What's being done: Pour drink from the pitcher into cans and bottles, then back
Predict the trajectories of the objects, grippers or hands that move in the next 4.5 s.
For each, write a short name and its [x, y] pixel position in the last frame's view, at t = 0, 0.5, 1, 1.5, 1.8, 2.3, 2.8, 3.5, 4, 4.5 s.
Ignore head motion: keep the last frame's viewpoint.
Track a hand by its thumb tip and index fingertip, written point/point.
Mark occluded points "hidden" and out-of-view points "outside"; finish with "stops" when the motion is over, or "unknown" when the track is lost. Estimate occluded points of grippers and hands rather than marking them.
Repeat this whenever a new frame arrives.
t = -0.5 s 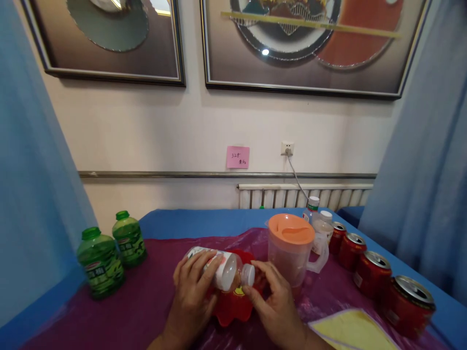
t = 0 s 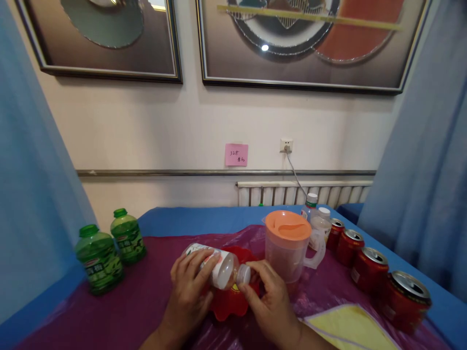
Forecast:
white bottle cap: [244, 275] [243, 278] [244, 276] [243, 276] [243, 276] [244, 276] [245, 276] [245, 276] [252, 276] outside
left hand: [205, 280]/[219, 258] [206, 280]/[219, 257] [206, 280]/[220, 256] [206, 279]/[220, 256] [204, 279]/[219, 256] [204, 279]/[220, 256] [205, 278]/[220, 257] [204, 280]/[220, 256] [214, 275]/[210, 249] [218, 271]/[208, 253]
right hand: [242, 288]/[243, 273] [243, 289]/[242, 270] [241, 291]/[246, 263] [243, 289]/[248, 262] [245, 287]/[245, 267] [244, 286]/[246, 270] [244, 289]/[247, 265] [247, 290]/[245, 264] [250, 284]/[254, 267] outside

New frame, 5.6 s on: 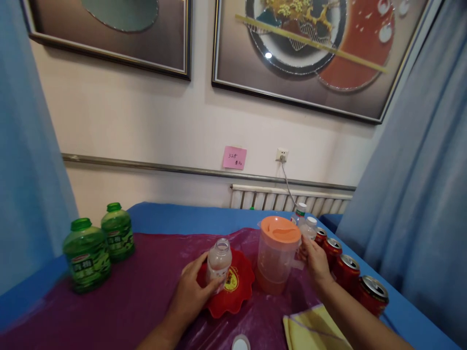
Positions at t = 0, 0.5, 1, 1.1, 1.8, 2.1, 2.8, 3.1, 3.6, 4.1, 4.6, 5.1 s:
clear pitcher with orange lid: [277, 254] [275, 236] [263, 229] [261, 229] [257, 223] stops
left hand: [219, 274]/[211, 253] [219, 277]/[212, 255] [217, 279]/[211, 255] [216, 280]/[211, 255] [218, 282]/[212, 257] stops
right hand: [302, 235]/[304, 249] [287, 200]/[298, 215] [262, 195]/[282, 203] [258, 196]/[279, 202] [249, 195]/[273, 195] [249, 196]/[272, 196] [247, 199]/[269, 200] stops

